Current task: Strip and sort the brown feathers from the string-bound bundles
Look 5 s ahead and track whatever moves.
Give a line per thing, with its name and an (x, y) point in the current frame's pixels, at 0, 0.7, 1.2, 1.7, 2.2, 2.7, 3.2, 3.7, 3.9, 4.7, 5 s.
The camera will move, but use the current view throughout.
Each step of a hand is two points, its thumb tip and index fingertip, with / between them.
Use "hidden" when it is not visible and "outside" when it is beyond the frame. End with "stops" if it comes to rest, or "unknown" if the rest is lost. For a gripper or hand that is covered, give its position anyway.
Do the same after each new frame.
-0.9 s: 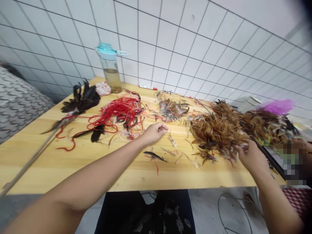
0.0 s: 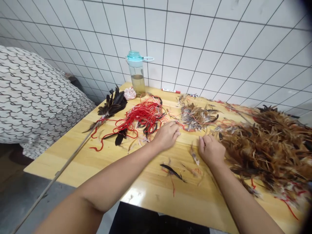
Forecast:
small bunch of brown feathers: (195, 157) (196, 160) (191, 145) (207, 134) (207, 133) (205, 135) (196, 138) (201, 135) (204, 131) (197, 137) (199, 137)
left hand: (179, 132)/(178, 133) (197, 158)/(195, 159) (193, 146)/(190, 146) (200, 154)/(202, 154) (227, 193)/(223, 193) (201, 150)/(200, 153) (194, 139)/(194, 141) (190, 131)/(192, 130) (188, 129)/(188, 128) (196, 136)/(195, 137) (195, 132)/(195, 130)
right hand: (200, 139)/(202, 143) (205, 135)/(209, 145) (189, 146)/(190, 151) (208, 133)/(202, 138) (209, 132)/(202, 137) (204, 134)/(200, 139) (197, 139)/(194, 142) (200, 137)/(199, 142) (207, 133)/(203, 138) (196, 139)/(195, 141) (198, 139)/(200, 143)

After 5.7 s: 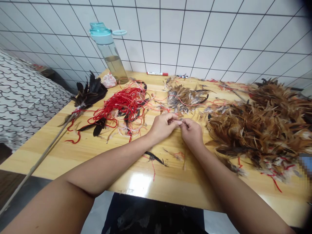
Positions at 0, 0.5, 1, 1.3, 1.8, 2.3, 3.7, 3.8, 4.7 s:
small bunch of brown feathers: (181, 121) (177, 119) (177, 121) (187, 115) (190, 113) (187, 115) (194, 112) (192, 112) (190, 113)
left hand: (180, 122)/(179, 122) (176, 115)/(172, 118) (180, 121)/(176, 122) (180, 119)/(178, 118) (177, 162)/(179, 160) (180, 130)/(180, 132) (187, 153)/(188, 153) (186, 156)/(189, 158) (183, 165)/(183, 167)
right hand: (179, 123)/(177, 126) (178, 121)/(176, 121) (175, 125)/(175, 124) (184, 117)/(186, 121) (188, 116)/(188, 120) (185, 117)/(186, 121) (193, 113)/(193, 117) (191, 114)/(191, 118) (189, 116)/(188, 120)

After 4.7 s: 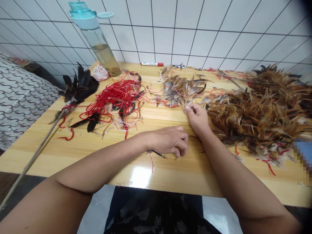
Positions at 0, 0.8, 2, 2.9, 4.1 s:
small bunch of brown feathers: (187, 104) (180, 107) (181, 108) (175, 111) (183, 106)
left hand: (181, 155)/(182, 158) (170, 114)/(171, 117) (170, 107)/(169, 109) (175, 112)/(170, 113) (173, 107)/(172, 108)
right hand: (186, 107)/(185, 111) (179, 112)/(179, 115) (178, 112)/(180, 115) (173, 115)/(173, 117) (182, 109)/(182, 114)

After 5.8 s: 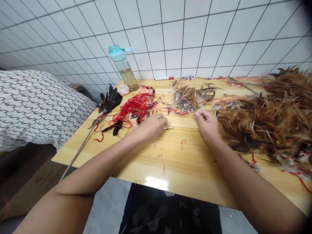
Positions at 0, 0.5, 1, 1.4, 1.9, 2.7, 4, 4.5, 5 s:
small bunch of brown feathers: (197, 110) (203, 109) (202, 109) (202, 109) (192, 101) (191, 102) (187, 105) (193, 102) (192, 102)
left hand: (165, 127)/(166, 127) (178, 106)/(179, 107) (178, 105)/(179, 107) (182, 107)/(180, 106) (174, 102)/(177, 101) (184, 98)/(180, 101) (184, 107)/(185, 107) (185, 105)/(181, 108) (184, 99)/(181, 102)
right hand: (195, 113)/(195, 116) (201, 111)/(201, 115) (200, 111)/(200, 115) (200, 111)/(201, 115) (191, 102)/(191, 106) (191, 103)/(191, 110) (186, 107)/(185, 110) (192, 102)/(191, 107) (190, 104)/(190, 109)

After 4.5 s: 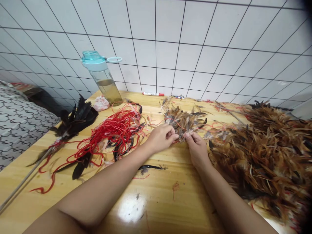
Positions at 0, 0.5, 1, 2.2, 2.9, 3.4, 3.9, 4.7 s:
small bunch of brown feathers: (186, 132) (185, 132) (185, 132) (181, 135) (178, 135) (185, 132) (186, 133) (181, 133)
left hand: (177, 136)/(173, 137) (177, 131)/(173, 132) (170, 138)/(171, 140) (180, 132)/(172, 133) (178, 133)/(176, 133) (174, 131)/(176, 130) (176, 131)/(176, 130) (179, 136)/(176, 134)
right hand: (186, 133)/(184, 137) (183, 135)/(182, 140) (184, 134)/(184, 140) (180, 137)/(179, 142) (177, 139)/(178, 143) (184, 134)/(182, 137) (184, 134)/(183, 138) (180, 137)/(180, 141)

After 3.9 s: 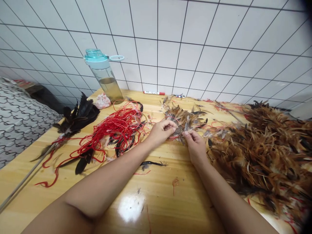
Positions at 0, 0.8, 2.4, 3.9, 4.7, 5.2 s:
small bunch of brown feathers: (186, 131) (181, 131) (178, 133) hidden (186, 129) (184, 130)
right hand: (184, 132)/(183, 136) (180, 134)/(180, 139) (177, 136)/(176, 138) unknown

